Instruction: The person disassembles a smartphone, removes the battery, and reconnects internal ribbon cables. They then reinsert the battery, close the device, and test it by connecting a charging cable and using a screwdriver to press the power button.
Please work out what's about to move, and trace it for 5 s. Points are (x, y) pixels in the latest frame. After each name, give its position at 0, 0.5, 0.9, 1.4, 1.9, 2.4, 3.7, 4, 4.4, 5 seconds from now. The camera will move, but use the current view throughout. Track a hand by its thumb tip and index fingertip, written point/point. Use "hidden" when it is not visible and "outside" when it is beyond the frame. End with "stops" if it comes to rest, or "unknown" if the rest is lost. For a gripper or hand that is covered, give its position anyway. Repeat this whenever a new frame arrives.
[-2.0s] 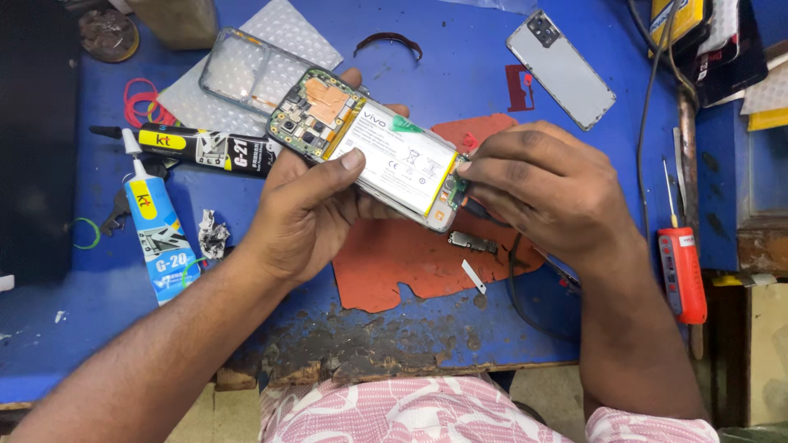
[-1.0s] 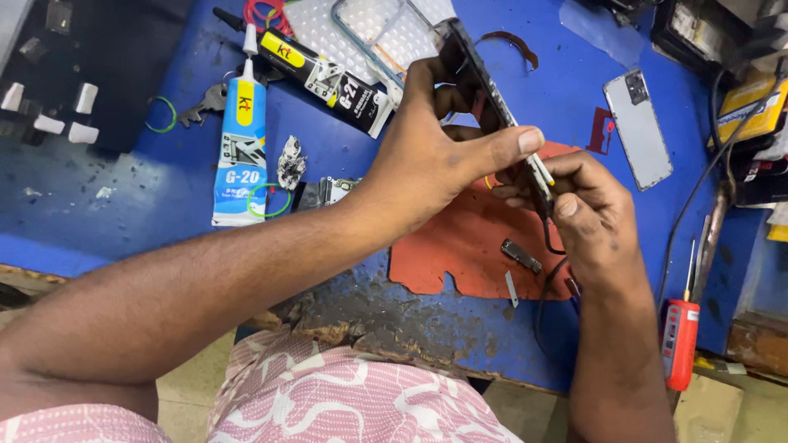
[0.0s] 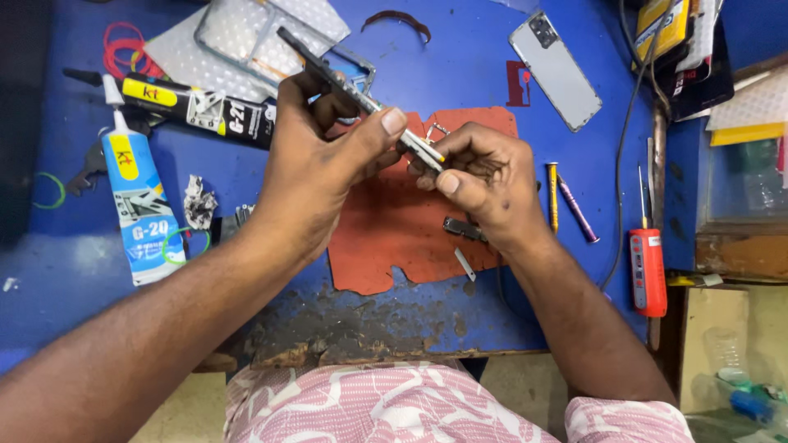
opened smartphone: (363, 101) (361, 105) (360, 106) (363, 108) (411, 86) (399, 85) (342, 118) (314, 101) (344, 118) (457, 51)
black charging cable: (501, 285) (498, 281) (498, 282) (501, 276) (499, 269) (501, 275) (495, 283) (495, 274) (583, 263) (583, 263)
left hand: (389, 117)/(344, 81) (388, 121)/(341, 79) (387, 123)/(341, 77) (396, 130)/(346, 81) (361, 105)/(369, 74) (387, 132)/(362, 62) (329, 98)/(326, 34) (286, 79)/(312, 20) (371, 133)/(347, 41) (292, 238)/(166, 156)
right hand: (443, 177)/(433, 161) (441, 178)/(432, 161) (441, 181)/(433, 161) (442, 187)/(431, 111) (496, 125)/(432, 110) (457, 166)/(436, 114) (457, 184)/(468, 175) (464, 164)/(470, 148) (426, 203)/(459, 117) (515, 83)/(444, 71)

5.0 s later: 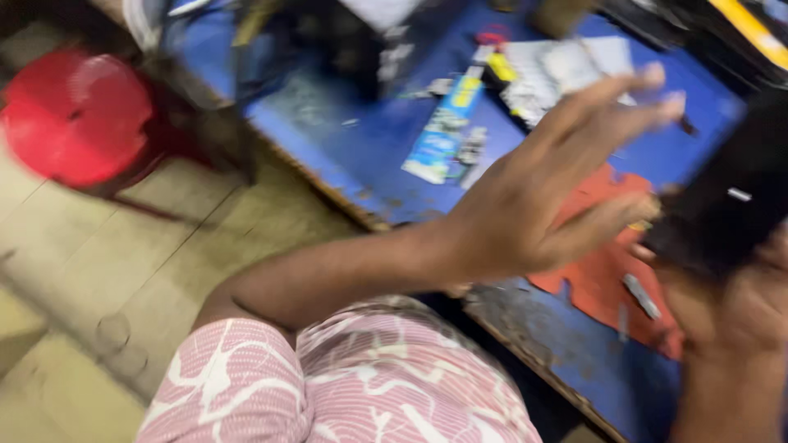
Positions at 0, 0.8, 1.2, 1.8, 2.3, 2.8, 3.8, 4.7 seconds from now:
opened smartphone: (729, 191) (740, 252) (670, 295) (663, 285) (625, 279) (593, 239) (543, 212) (552, 231)
white charging cables: hidden hidden hidden (323, 207) (324, 200) (334, 185) (324, 201) (320, 204)
left hand: (611, 217)/(611, 131) (276, 175)/(279, 161) (306, 254)/(312, 261) (385, 276)/(406, 272) (400, 281)/(410, 271) (440, 252)/(434, 242) (460, 262)/(447, 249) (458, 268)/(447, 252)
right hand: (773, 233)/(699, 199) outside/(691, 272) (724, 351)/(636, 280) (683, 345)/(610, 288) (648, 343)/(586, 280) (623, 290)/(565, 221) (583, 250)/(524, 191) (550, 286)/(515, 203)

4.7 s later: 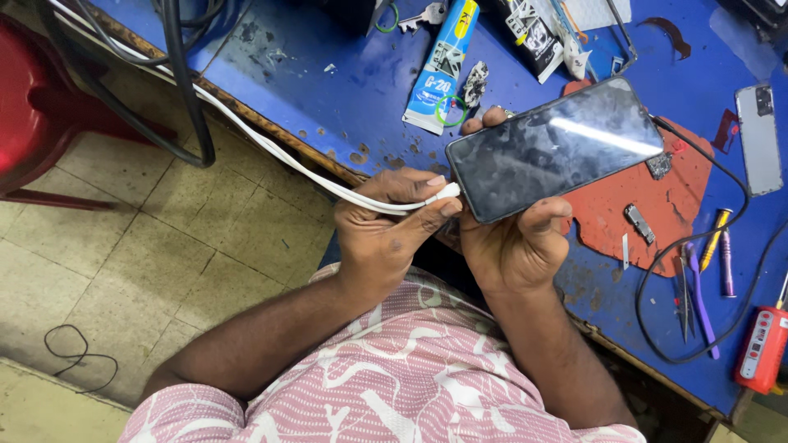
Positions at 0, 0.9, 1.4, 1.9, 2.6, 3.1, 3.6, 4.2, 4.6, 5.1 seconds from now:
opened smartphone: (554, 149) (570, 129) (452, 106) (424, 102) (432, 96) (445, 98) (434, 99) (431, 85) (484, 109) (487, 148)
white charging cables: (277, 153) (304, 145) (238, 133) (211, 114) (194, 109) (211, 97) (214, 130) (220, 109) (263, 114) (283, 81)
left hand: (449, 207)/(436, 192) (350, 358)/(349, 323) (347, 94)/(401, 78) (362, 102)/(410, 84) (353, 96)/(408, 74) (383, 83)/(458, 81) (368, 74)/(455, 77) (372, 64)/(457, 85) (442, 158)/(465, 96) (460, 209)/(502, 131)
right hand: (561, 208)/(505, 126) (544, 210)/(510, 118) (504, 149)/(410, 102) (486, 119)/(417, 101) (440, 194)/(455, 113) (446, 190)/(490, 99) (484, 203)/(515, 147) (463, 248)/(468, 229) (469, 246)/(471, 224) (470, 247)/(474, 226)

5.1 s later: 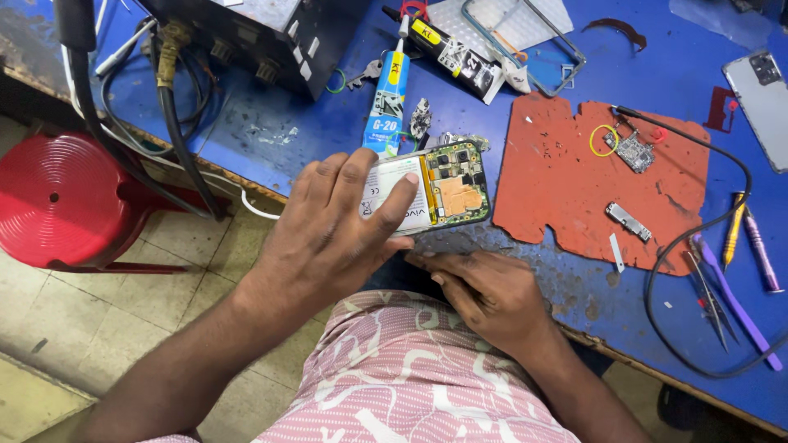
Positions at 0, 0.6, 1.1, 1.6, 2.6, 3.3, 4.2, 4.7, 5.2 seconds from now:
opened smartphone: (412, 191) (349, 130) (333, 128) (340, 135) (368, 147) (369, 145) (422, 187) (421, 181) (334, 138)
white charging cables: (228, 185) (203, 190) (197, 193) (206, 198) (216, 199) (216, 199) (242, 188) (247, 190) (204, 188)
left hand: (410, 246)/(413, 176) (296, 142)/(351, 108) (268, 130)/(332, 107) (276, 134)/(346, 115) (305, 145)/(370, 129) (308, 143)/(368, 128) (422, 246)/(439, 180) (409, 233)/(427, 185) (280, 157)/(317, 105)
right hand: (439, 278)/(433, 258) (460, 263)/(462, 244) (450, 266)/(449, 244) (447, 269)/(447, 247) (445, 274)/(445, 249) (445, 275)/(445, 251) (446, 271)/(447, 250) stops

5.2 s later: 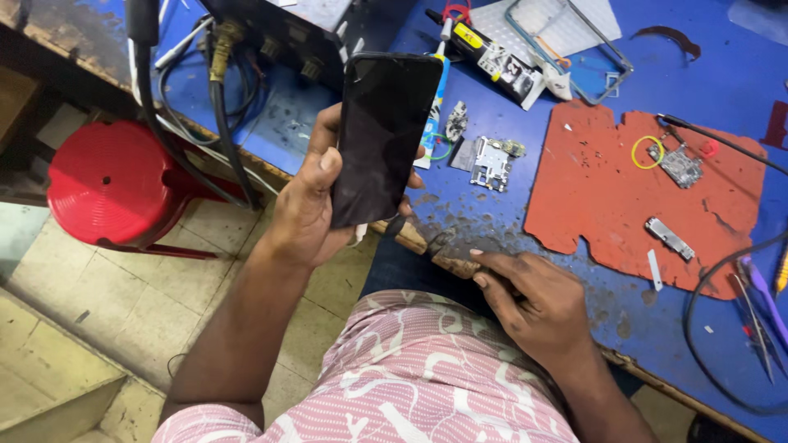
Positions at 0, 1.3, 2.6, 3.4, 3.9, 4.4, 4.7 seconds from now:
opened smartphone: (383, 139) (311, 140) (328, 132) (343, 138) (347, 137) (345, 138) (330, 129)
white charging cables: (259, 181) (204, 181) (224, 183) (224, 179) (243, 179) (249, 184) (350, 231)
left hand: (331, 156)/(367, 107) (252, 162)/(288, 102) (273, 153)/(307, 102) (288, 151)/(325, 107) (292, 149)/(326, 103) (287, 153)/(327, 106) (290, 145)/(341, 104)
right hand: (478, 275)/(481, 253) (499, 275)/(501, 247) (484, 271)/(485, 246) (481, 276)/(483, 251) (479, 274)/(481, 249) stops

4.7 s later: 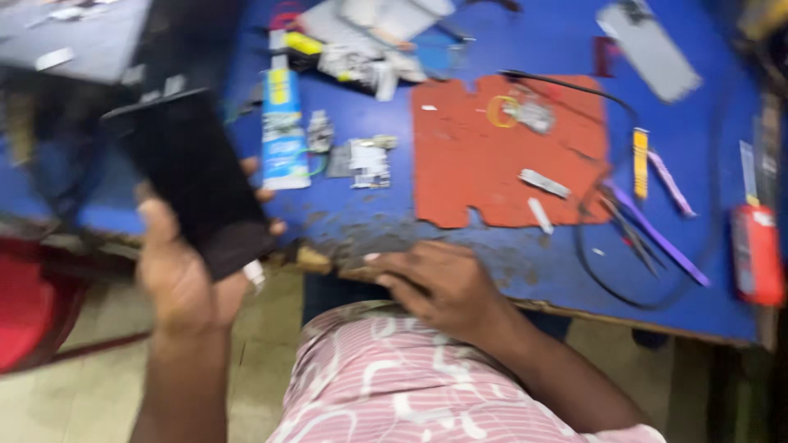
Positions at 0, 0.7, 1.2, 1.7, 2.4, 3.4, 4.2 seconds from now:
opened smartphone: (191, 182) (101, 210) (46, 233) outside (424, 47) (451, 60) (452, 54)
black charging cable: (581, 234) (581, 234) (581, 234) (587, 243) (593, 253) (685, 263) (690, 271)
white charging cables: (255, 276) (26, 242) outside (194, 294) hidden hidden hidden
left hand: (143, 211)/(201, 153) (23, 249)/(113, 170) outside/(35, 191) outside (375, 29)/(447, 21) (408, 39)/(469, 27) (417, 53)/(477, 50)
right hand: (384, 283)/(377, 260) (237, 314)/(248, 305) (200, 310)/(221, 305) (295, 364)/(281, 324) (561, 111)/(557, 95) (471, 166)/(471, 166) (472, 169)/(468, 169)

